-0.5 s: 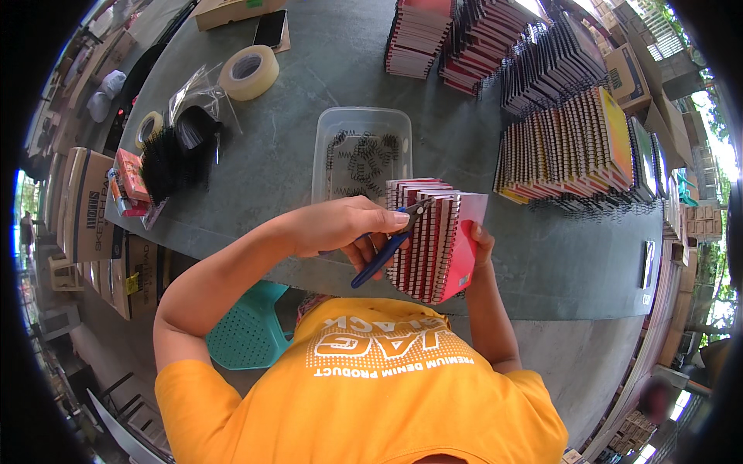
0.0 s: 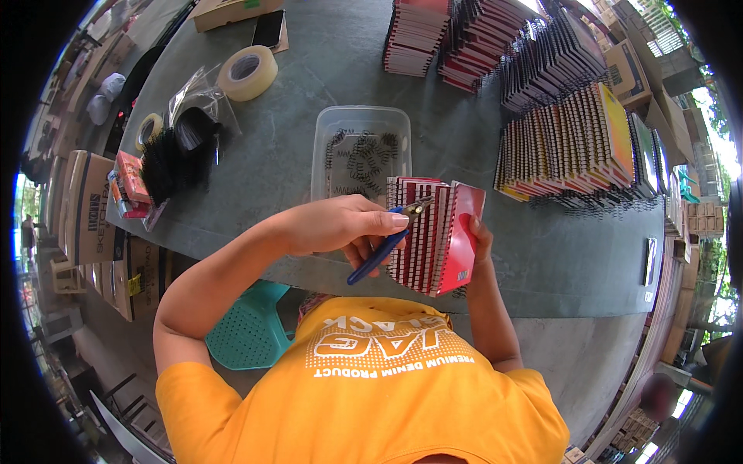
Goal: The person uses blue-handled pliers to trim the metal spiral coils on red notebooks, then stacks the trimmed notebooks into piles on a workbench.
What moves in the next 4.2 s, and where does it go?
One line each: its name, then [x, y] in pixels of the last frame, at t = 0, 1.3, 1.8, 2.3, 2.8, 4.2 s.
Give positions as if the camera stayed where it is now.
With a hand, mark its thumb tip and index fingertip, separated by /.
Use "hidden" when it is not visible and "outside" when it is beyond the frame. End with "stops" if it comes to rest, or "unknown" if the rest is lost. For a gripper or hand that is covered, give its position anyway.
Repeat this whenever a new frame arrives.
blue-handled pliers: [391, 239] [256, 227] [256, 227] [256, 227] [256, 227] [350, 197]
bundle of red spiral notebooks: [435, 237] [419, 327] [441, 327] [494, 282] [477, 265] [439, 240]
left hand: [401, 216]/[394, 250] [367, 249]/[359, 203] [430, 342]/[463, 290] [497, 236]/[500, 250] [474, 210]/[486, 234] [336, 214]/[341, 182]
right hand: [474, 220]/[436, 209] [415, 340]/[408, 296] [497, 362]/[460, 314] [466, 301]/[521, 277] [446, 282]/[513, 270] [484, 215]/[442, 214]

